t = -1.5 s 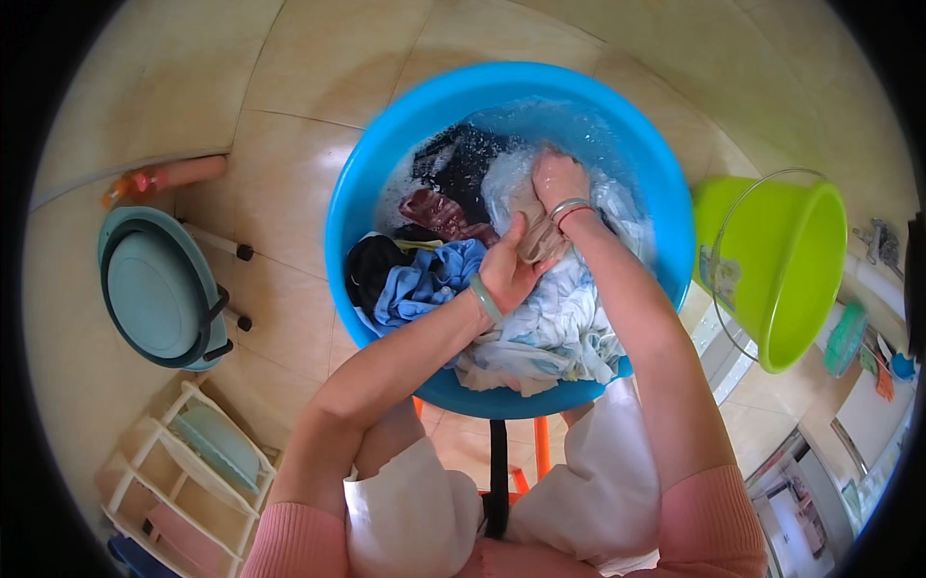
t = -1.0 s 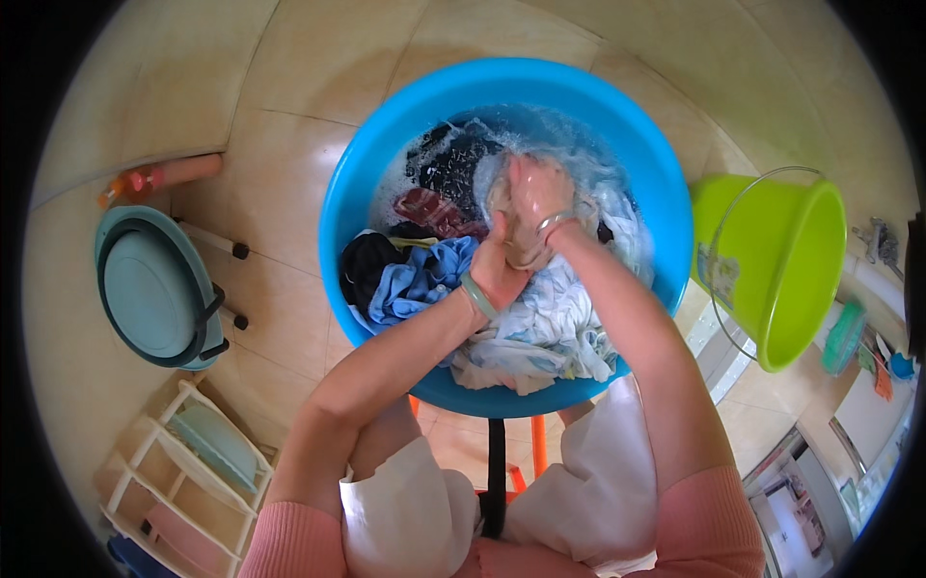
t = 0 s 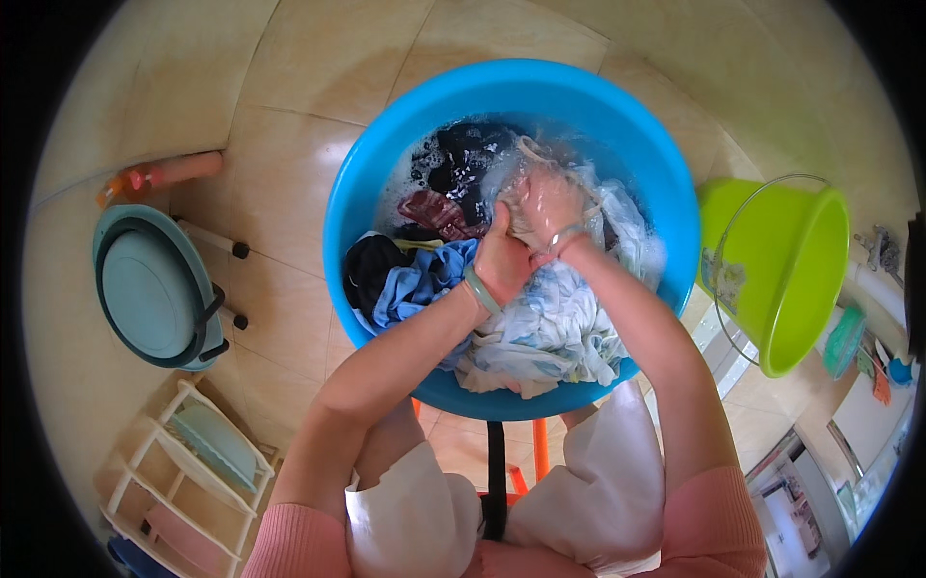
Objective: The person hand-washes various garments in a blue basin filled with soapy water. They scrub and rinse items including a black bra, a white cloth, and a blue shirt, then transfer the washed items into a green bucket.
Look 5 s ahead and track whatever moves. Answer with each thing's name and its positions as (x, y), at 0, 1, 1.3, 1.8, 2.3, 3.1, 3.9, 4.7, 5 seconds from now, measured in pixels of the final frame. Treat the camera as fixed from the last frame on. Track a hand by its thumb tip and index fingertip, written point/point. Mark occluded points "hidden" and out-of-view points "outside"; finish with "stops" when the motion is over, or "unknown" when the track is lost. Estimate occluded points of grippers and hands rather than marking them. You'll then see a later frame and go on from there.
beige bra: (522, 205) (514, 178) (528, 194) (503, 184) (493, 175) (519, 178) (490, 164) (488, 161) (487, 169)
left hand: (505, 203)/(541, 203) (499, 183)/(501, 172) (499, 177)/(543, 187) (483, 182)/(517, 173) (469, 169)/(472, 156) (528, 166)/(500, 166) (473, 158)/(481, 147) (452, 162)/(445, 148) (484, 196)/(476, 178)
right hand: (523, 178)/(532, 184) (558, 163)/(567, 158) (540, 243)/(532, 227) (456, 212)/(474, 214) (539, 183)/(540, 154) (447, 217)/(462, 222) (451, 252)/(459, 236) (538, 163)/(549, 149) (536, 182)/(530, 167)

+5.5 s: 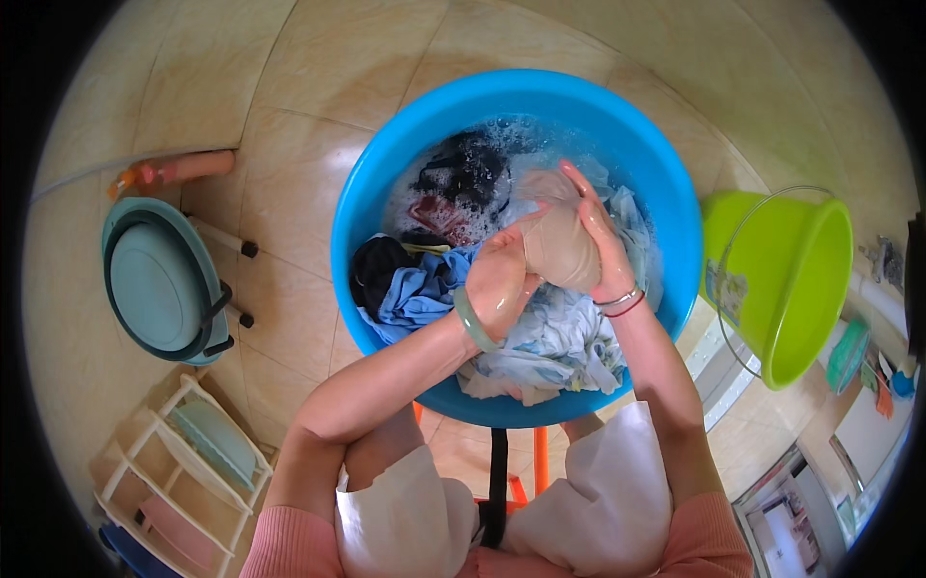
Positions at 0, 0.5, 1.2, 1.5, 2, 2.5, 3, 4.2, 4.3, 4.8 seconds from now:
beige bra: (557, 238) (534, 235) (536, 237) (548, 240) (817, 298) hidden hidden hidden hidden hidden
black bra with thin straps: (463, 168) (463, 168) (463, 168) (463, 168) (463, 168) (471, 175) (471, 216) (563, 202) (567, 209) (534, 185)
left hand: (546, 248)/(558, 217) (522, 198)/(552, 190) (511, 214)/(543, 233) (520, 200)/(554, 212) (803, 252)/(780, 238) (452, 177)/(456, 147) (474, 219)/(476, 213) (494, 212)/(499, 202) (481, 206)/(497, 190) (509, 227)/(517, 221)
right hand: (576, 203)/(567, 171) (501, 296)/(481, 278) (479, 302)/(512, 300) (522, 248)/(534, 229) (824, 298)/(843, 304) (750, 249)/(762, 227) (481, 227)/(470, 176) (647, 207)/(639, 200) (648, 214)/(640, 207) (587, 234)/(603, 196)

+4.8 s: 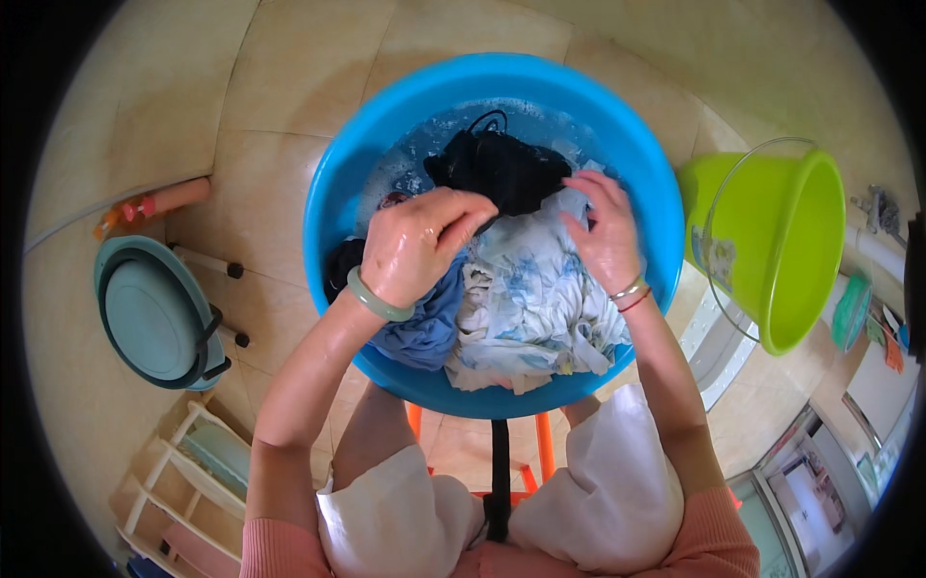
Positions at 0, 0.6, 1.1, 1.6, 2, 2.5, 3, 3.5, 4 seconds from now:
black bra with thin straps: (501, 171) (496, 214) (492, 191) (506, 165) (508, 172) (492, 190) (493, 185) (499, 182) (512, 163)
left hand: (474, 216)/(482, 208) (450, 214)/(433, 196) (411, 180)/(409, 179) (417, 182)/(411, 175) (478, 200)/(485, 201) (484, 194)/(493, 200) (472, 192)/(475, 191) (514, 214)/(516, 204) (451, 150)/(441, 131)
right hand: (564, 215)/(576, 175) (554, 195)/(551, 174) (573, 223)/(582, 189) (580, 154)/(579, 127) (585, 189)/(579, 159) (556, 191)/(555, 187) (572, 183)/(573, 176) (552, 216)/(547, 194) (571, 165)/(589, 141)

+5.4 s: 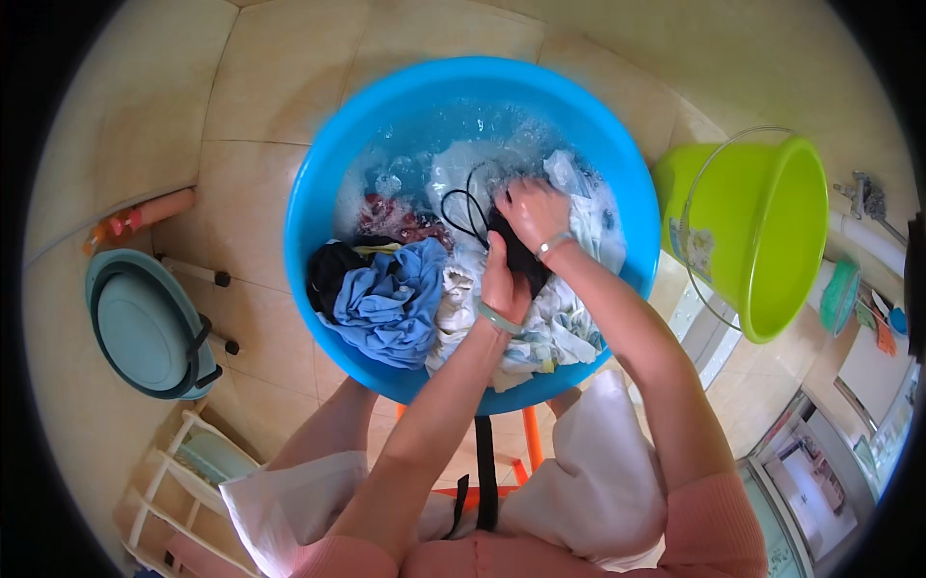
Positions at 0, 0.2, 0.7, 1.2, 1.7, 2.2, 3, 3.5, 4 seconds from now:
black bra with thin straps: (518, 249) (523, 235) (517, 206) (514, 241) (522, 228) (525, 236) (524, 217) (507, 205) (468, 186)
left hand: (489, 232)/(519, 218) (487, 238)/(520, 226) (484, 229)/(511, 219) (484, 226)/(506, 217) (483, 228)/(505, 218) (490, 227)/(517, 216) (487, 225)/(508, 220) (450, 174)/(474, 184) (426, 164)/(401, 159)
right hand: (500, 192)/(515, 202) (493, 265)/(507, 269) (487, 227)/(500, 231) (498, 180)/(500, 185) (484, 214)/(499, 223) (494, 274)/(511, 276) (488, 225)/(505, 234) (547, 161)/(550, 167) (500, 156)/(531, 148)

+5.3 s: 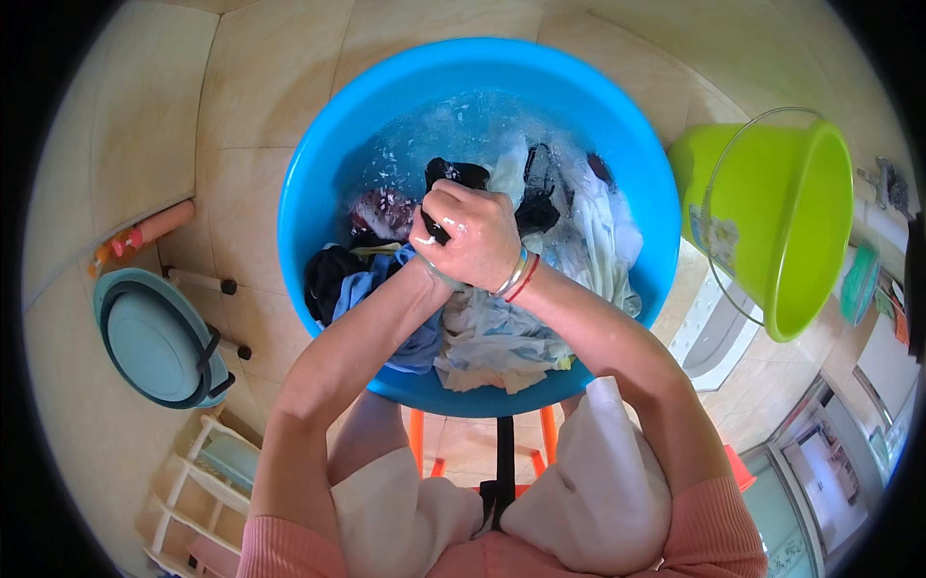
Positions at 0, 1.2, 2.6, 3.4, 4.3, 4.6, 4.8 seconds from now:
black bra with thin straps: (460, 191) (452, 183) (463, 177) (434, 213) (455, 169) (448, 188) (493, 213)
left hand: (459, 164)/(496, 163) (418, 127)/(460, 142) (416, 132)/(434, 133) (412, 176)/(448, 177) (388, 159)/(429, 161) (411, 165)/(442, 155) (444, 180)/(484, 174)
right hand: (419, 216)/(442, 223) (366, 280)/(377, 269) (489, 146)/(514, 134) (411, 200)/(435, 196) (470, 215)/(470, 176) (477, 261)/(491, 202) (535, 201)/(519, 166)

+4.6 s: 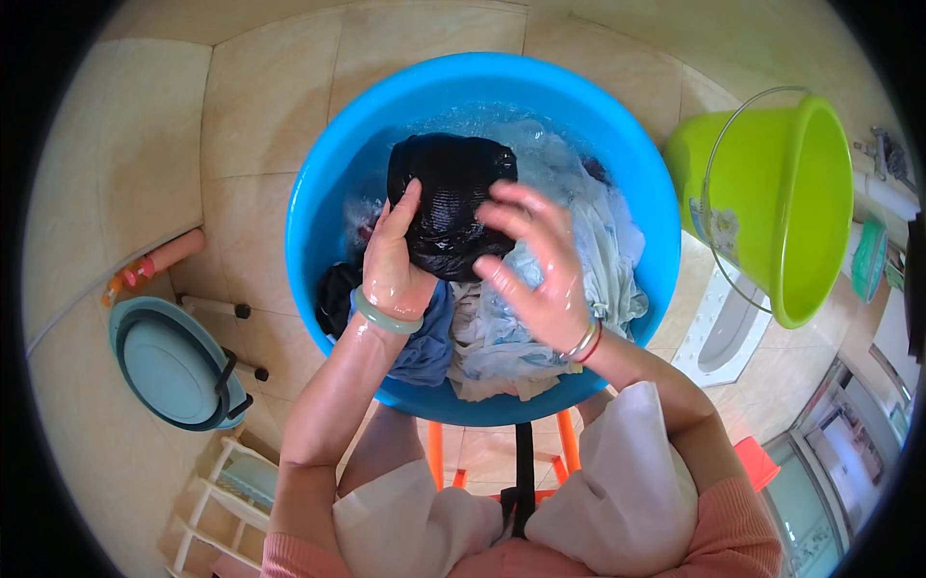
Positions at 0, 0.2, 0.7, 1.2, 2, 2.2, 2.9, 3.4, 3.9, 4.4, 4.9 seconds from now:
black bra with thin straps: (450, 202) (494, 224) (527, 247) (505, 246) (536, 252) (521, 234) (494, 280) (497, 352) (509, 246) (574, 232) (831, 238)
left hand: (412, 183)/(442, 170) (445, 195)/(483, 186) (480, 209)/(496, 182) (545, 263)/(550, 252) (512, 232)/(547, 242) (460, 201)/(526, 205) (530, 383)/(555, 372) (534, 383)/(530, 385) (514, 280)/(494, 235) (574, 255)/(557, 174) (534, 261)/(533, 234)
right hand: (481, 270)/(490, 213) (533, 209)/(516, 176) (538, 185)/(541, 168) (512, 189)/(491, 174) (535, 225)/(545, 190) (522, 242)/(516, 210) (478, 252)/(465, 268) (432, 306)/(467, 343) (535, 194)/(513, 204) (605, 251)/(570, 211) (842, 294)/(827, 209)

